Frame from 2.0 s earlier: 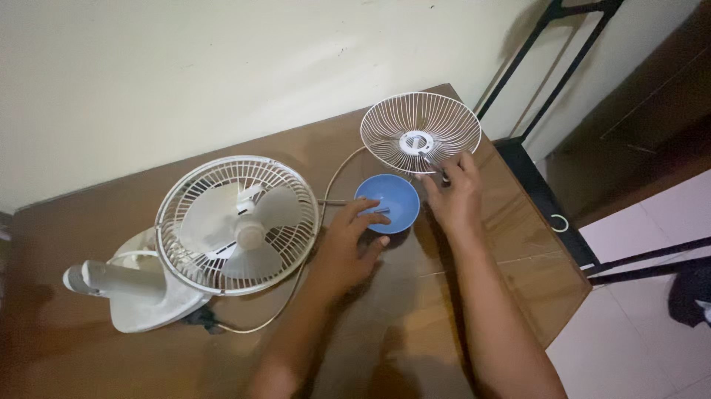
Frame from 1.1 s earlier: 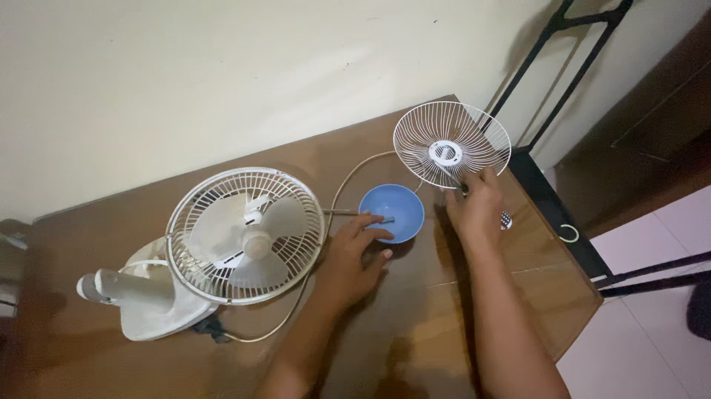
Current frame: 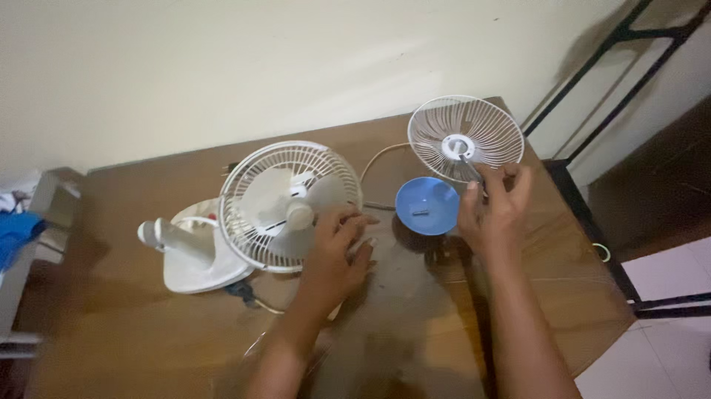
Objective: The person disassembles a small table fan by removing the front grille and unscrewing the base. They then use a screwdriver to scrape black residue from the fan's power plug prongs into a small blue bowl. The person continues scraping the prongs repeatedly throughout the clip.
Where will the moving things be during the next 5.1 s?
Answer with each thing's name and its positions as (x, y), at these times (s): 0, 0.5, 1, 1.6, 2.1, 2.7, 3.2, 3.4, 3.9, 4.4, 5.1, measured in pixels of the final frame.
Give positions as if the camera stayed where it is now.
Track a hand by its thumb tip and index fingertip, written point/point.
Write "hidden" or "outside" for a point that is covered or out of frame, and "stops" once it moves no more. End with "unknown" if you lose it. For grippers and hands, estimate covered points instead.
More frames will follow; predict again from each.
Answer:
screwdriver with stars-and-stripes handle: (485, 193) (394, 223) (356, 238) (332, 273) (332, 266) (329, 267) (330, 264) (331, 261) (332, 261) (350, 252) (351, 241)
white fan head with blades and rear grille: (291, 207) (291, 207) (292, 206) (290, 204) (275, 210) stops
left hand: (371, 247)/(373, 222) (308, 244)/(298, 226) (298, 251)/(293, 228) (298, 251)/(293, 236) (306, 256)/(310, 248) (306, 253)/(305, 249) (309, 250)/(309, 247) (309, 249)/(307, 245) (306, 249)/(307, 244) (273, 242)/(282, 233) (298, 260)/(297, 250)
right hand: (473, 185)/(477, 163) (381, 216)/(378, 211) (332, 227)/(324, 230) (312, 269)/(310, 254) (318, 265)/(313, 264) (316, 268)/(308, 241) (315, 264)/(309, 246) (316, 262)/(309, 252) (317, 262)/(308, 248) (345, 265)/(331, 243) (350, 249)/(335, 230)

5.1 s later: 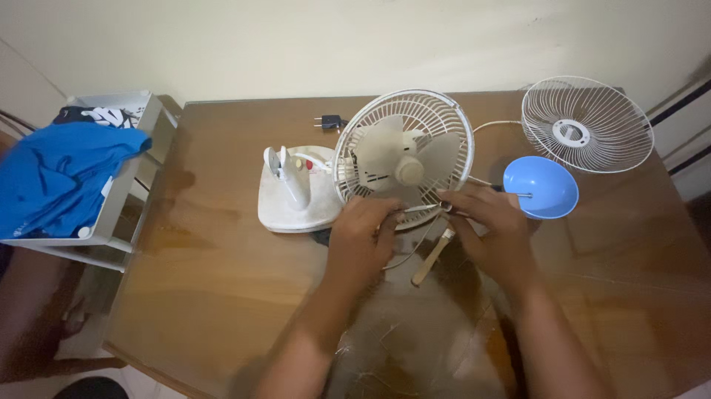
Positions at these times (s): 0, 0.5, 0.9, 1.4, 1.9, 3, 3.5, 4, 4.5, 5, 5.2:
screwdriver with stars-and-stripes handle: (455, 207) (445, 216) (440, 216) (446, 208) (445, 209) (449, 203) stops
left hand: (398, 214)/(400, 204) (392, 220)/(404, 211) (407, 223)/(414, 203) (397, 217)/(391, 212) (395, 217)/(392, 211) (393, 219)/(389, 214) (371, 196)/(358, 204) (352, 192)/(330, 161) (353, 189)/(330, 157) (355, 186)/(328, 150) (342, 179)/(337, 154)
right hand: (450, 216)/(443, 192) (440, 220)/(433, 206) (432, 222)/(424, 208) (443, 217)/(430, 203) (440, 214)/(429, 202) (438, 208)/(445, 189) (434, 209)/(445, 192) (432, 206)/(445, 191) (430, 208)/(439, 196) (429, 208)/(438, 198) (429, 206)/(440, 205)

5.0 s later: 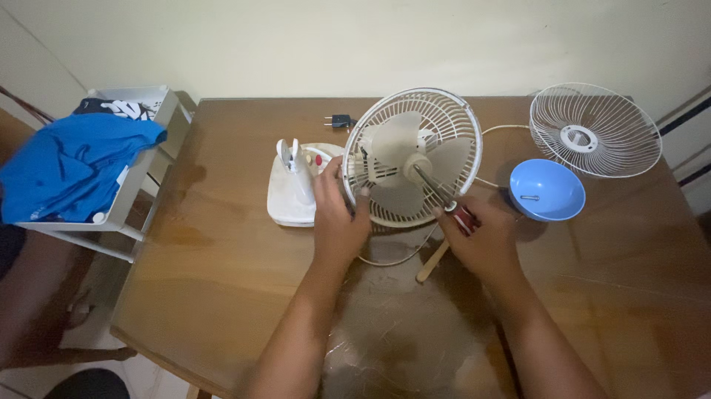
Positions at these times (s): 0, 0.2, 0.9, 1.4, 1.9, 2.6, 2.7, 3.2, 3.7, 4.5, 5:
screwdriver with stars-and-stripes handle: (457, 212) (458, 214) (448, 217) (417, 237) (416, 250) (455, 219) (458, 215) (448, 227) (452, 227) (437, 240) (432, 227)
white fan head with blades and rear grille: (413, 157) (419, 157) (420, 151) (420, 153) (429, 149) (432, 128) (431, 126) (432, 128) (430, 131) stops
white fan base with forked neck: (302, 185) (302, 185) (310, 181) (319, 193) (341, 204) (362, 210) (365, 208) (379, 213) (383, 217) (374, 220) (374, 220)
left hand: (365, 189)/(341, 155) (354, 182)/(349, 158) (322, 175)/(298, 153) (333, 176)/(314, 159) (350, 186)/(333, 171) (368, 201)/(352, 175) (371, 208)/(355, 172) (387, 210)/(366, 177) (399, 233)/(381, 187) (346, 180)/(348, 180) (337, 147)/(334, 138)
right hand: (436, 213)/(444, 204) (436, 211)/(447, 211) (429, 221)/(434, 208) (405, 243)/(415, 237) (400, 256)/(405, 229) (431, 218)/(441, 209) (436, 215)/(445, 204) (422, 225)/(428, 200) (426, 227)/(436, 205) (411, 236)/(415, 224) (415, 231)/(418, 217)

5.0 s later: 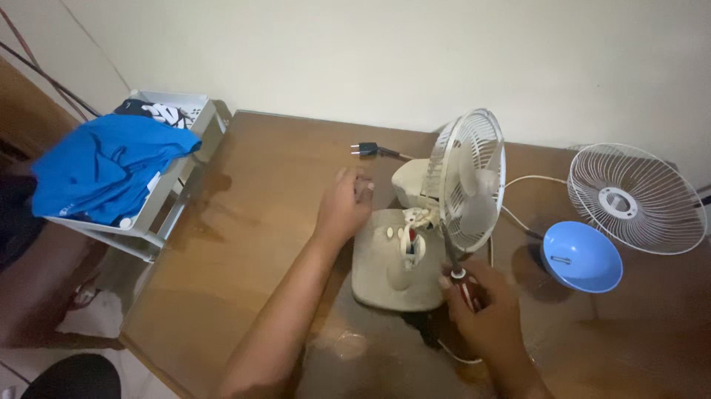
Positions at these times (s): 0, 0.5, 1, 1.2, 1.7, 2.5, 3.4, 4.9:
screwdriver with stars-and-stripes handle: (462, 282) (465, 283) (459, 288) (453, 296) (444, 298) (415, 279) (426, 277) (428, 280)
black power plug with cord: (368, 149) (364, 149) (348, 188) (345, 212) (346, 236) (345, 245) (342, 254) (342, 252)
left hand: (368, 187)/(366, 177) (366, 178)/(368, 151) (355, 191)/(354, 173) (351, 217)/(344, 203) (351, 240)/(344, 223) (355, 248)/(342, 230) (352, 247)/(344, 248) (355, 253)/(345, 253)
right hand: (444, 283)/(448, 268) (447, 283)/(453, 271) (428, 306)/(442, 271) (418, 326)/(439, 283) (403, 296)/(437, 267) (393, 274)/(412, 245) (402, 274)/(418, 240) (403, 276)/(418, 243)

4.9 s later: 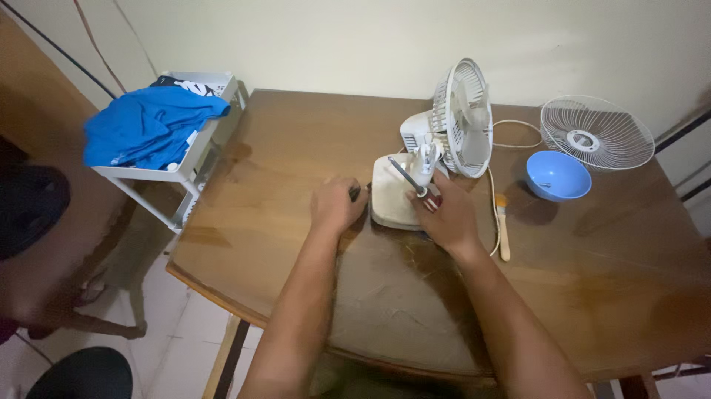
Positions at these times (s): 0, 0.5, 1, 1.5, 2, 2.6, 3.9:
screwdriver with stars-and-stripes handle: (427, 197) (436, 194) (435, 190) (423, 189) (447, 201) (423, 248) (534, 198)
black power plug with cord: (354, 193) (357, 200) (374, 248) (406, 288) (425, 338) (425, 338) (536, 271)
left hand: (365, 193)/(357, 195) (367, 206)/(365, 200) (380, 262)/(371, 251) (423, 306)/(407, 292) (399, 225)/(395, 221) (427, 205)/(406, 171) (408, 188)/(393, 166)
right hand: (407, 194)/(419, 170) (415, 190)/(421, 166) (413, 189)/(422, 166) (402, 194)/(412, 170) (421, 204)/(435, 211) (415, 269)/(420, 257) (518, 209)/(521, 204)

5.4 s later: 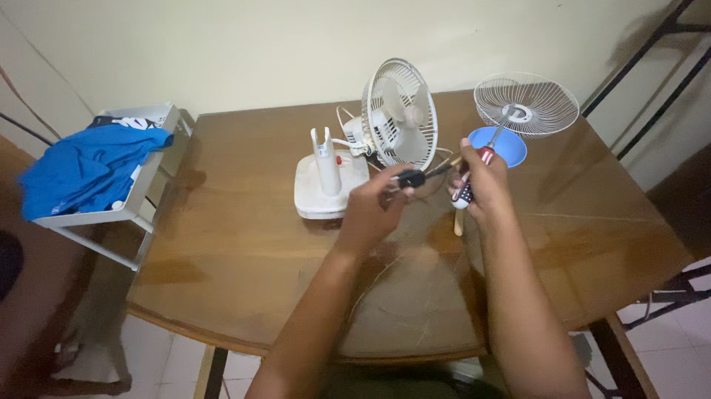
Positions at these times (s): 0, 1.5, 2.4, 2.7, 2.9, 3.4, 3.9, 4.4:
screwdriver with stars-and-stripes handle: (481, 163) (446, 152) (426, 159) (406, 166) (401, 169) stops
black power plug with cord: (410, 178) (365, 170) (358, 164) (341, 163) stops
left hand: (411, 190)/(410, 166) (367, 177)/(357, 162) (362, 177)/(350, 162) (345, 173)/(334, 158) (343, 172)/(332, 158) (343, 171)/(335, 163) stops
right hand: (463, 143)/(466, 159) (459, 140)/(480, 133) (435, 151)/(455, 141) (415, 159)/(422, 154) (411, 159)/(420, 171) (412, 159)/(421, 165) (402, 169)/(411, 158) (409, 166)/(429, 153)

